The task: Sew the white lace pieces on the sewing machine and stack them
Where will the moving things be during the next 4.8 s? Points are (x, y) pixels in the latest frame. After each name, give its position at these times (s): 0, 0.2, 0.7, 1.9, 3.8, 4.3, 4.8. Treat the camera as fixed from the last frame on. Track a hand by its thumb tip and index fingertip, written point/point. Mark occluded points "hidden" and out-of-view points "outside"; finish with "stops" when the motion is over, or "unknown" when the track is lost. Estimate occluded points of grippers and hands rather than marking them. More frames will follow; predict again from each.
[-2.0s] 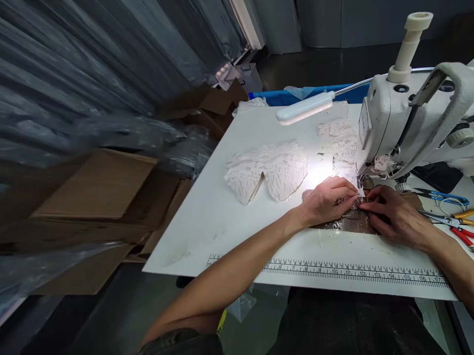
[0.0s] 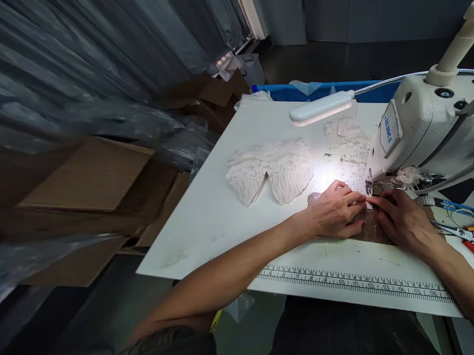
white lace piece: (354, 181) (354, 178) (352, 176) (351, 165) (355, 169) stops
white lace piece: hidden hidden hidden hidden (271, 168) (268, 170) (319, 219)
left hand: (364, 219)/(360, 209) (363, 218)/(362, 206) (365, 216)/(364, 199) (364, 202)/(365, 189) (247, 160)/(251, 162) (240, 156)/(246, 159) (335, 239)/(337, 239)
right hand: (378, 209)/(366, 198) (377, 208)/(367, 197) (379, 210)/(366, 198) (388, 209)/(377, 197) unknown

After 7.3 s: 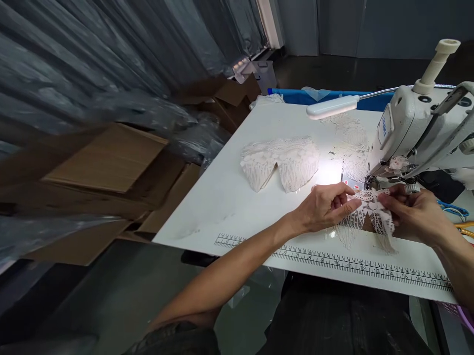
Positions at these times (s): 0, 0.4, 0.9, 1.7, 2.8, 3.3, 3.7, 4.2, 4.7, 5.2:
white lace piece: (367, 210) (350, 215) (346, 208) (345, 211) (343, 211) (348, 213) (349, 215) (354, 210) (354, 207) (355, 205)
left hand: (361, 203)/(355, 197) (345, 208)/(346, 193) (342, 204)/(339, 187) (343, 204)/(339, 182) (338, 197)/(336, 181) (351, 198)/(352, 193) (354, 211)/(359, 202) (360, 203)/(360, 191) stops

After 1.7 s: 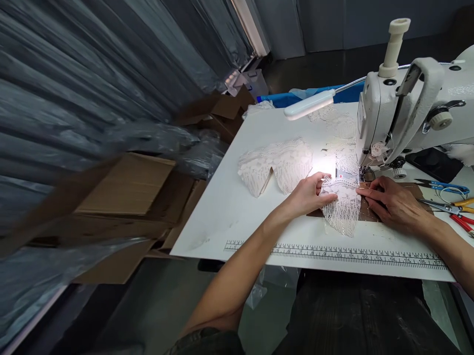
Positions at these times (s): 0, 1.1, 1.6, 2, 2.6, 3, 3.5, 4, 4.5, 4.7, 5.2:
white lace piece: (341, 203) (339, 204) (343, 205) (346, 207) (350, 201) (350, 199) (351, 197) (351, 196) (351, 192) (351, 189) (353, 185)
left hand: (337, 197)/(332, 177) (332, 191)/(330, 176) (344, 190)/(345, 185) (350, 202)/(355, 193) (355, 194)/(355, 182) (355, 196)/(355, 182) (355, 194)/(355, 182) (357, 193)/(353, 193) (356, 191)/(354, 185) (357, 188)/(354, 181) (351, 169)/(352, 166)
right hand: (367, 197)/(354, 191) (368, 208)/(355, 205) (368, 207)/(354, 205) (369, 207)/(355, 204) (368, 202)/(356, 198) (369, 200)/(357, 195) (369, 200)/(354, 194) (371, 198)/(357, 195) (369, 195)/(358, 189) stops

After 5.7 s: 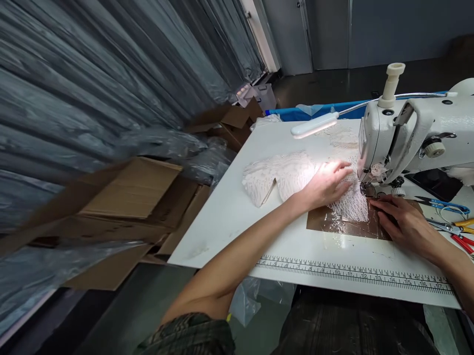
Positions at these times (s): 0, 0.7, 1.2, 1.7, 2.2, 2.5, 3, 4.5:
white lace piece: (351, 197) (352, 198) (352, 198) (353, 195) (353, 194) (352, 194) (351, 193) (349, 180)
left hand: (352, 183)/(352, 175) (362, 212)/(357, 207) (354, 203)/(353, 207) (360, 211)/(357, 214) (358, 215)/(357, 216) (359, 215)/(356, 218) (361, 225)/(357, 218) (356, 213)/(358, 201)
right hand: (379, 212)/(366, 202) (364, 212)/(362, 215) (370, 218)/(357, 212) (370, 225)/(357, 221) (373, 210)/(361, 202) (371, 211)/(362, 203) (373, 212)/(358, 208) (372, 209)/(360, 199)

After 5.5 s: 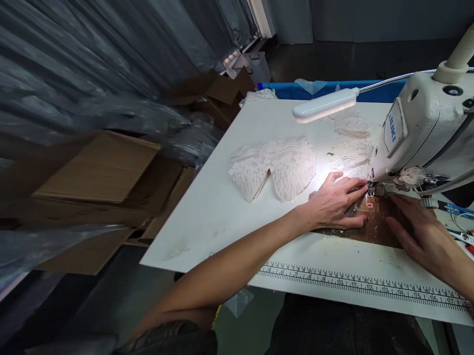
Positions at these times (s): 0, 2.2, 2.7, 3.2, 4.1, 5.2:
white lace piece: hidden (277, 165) (276, 167) (289, 188) (375, 301) (362, 225)
white gooseneck LED lamp: (325, 105) (325, 105) (325, 105) (325, 105) (325, 105) (323, 91)
left hand: (365, 219)/(369, 189) (252, 155)/(256, 155) (250, 152)/(258, 150) (282, 181)/(294, 177) (324, 197)/(329, 183) (321, 95)/(318, 82)

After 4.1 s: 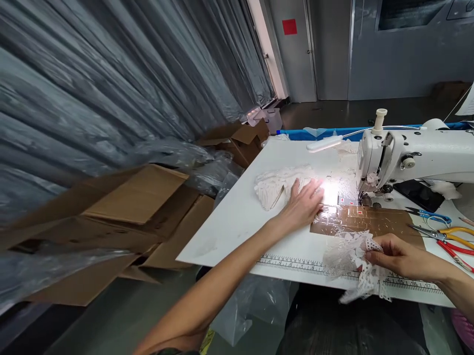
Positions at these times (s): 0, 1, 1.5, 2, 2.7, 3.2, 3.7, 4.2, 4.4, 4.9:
white lace piece: (357, 262) (353, 225) (356, 225) (363, 223) (346, 229) (344, 229) stops
left hand: (323, 204)/(327, 195) (318, 139)/(318, 133) (334, 204)/(339, 205) (357, 236)/(357, 219) (342, 222)/(343, 207) (340, 221)/(341, 209) (342, 221)/(339, 200) (342, 222)/(340, 202) (340, 220)/(338, 203) (339, 219)/(338, 202)
right hand: (359, 263)/(369, 270) (371, 218)/(367, 218) (373, 220)/(365, 218) (372, 212)/(375, 213) (361, 215)/(353, 210) (366, 221)/(352, 215) (367, 223)/(352, 219) (365, 231)/(351, 229) stops

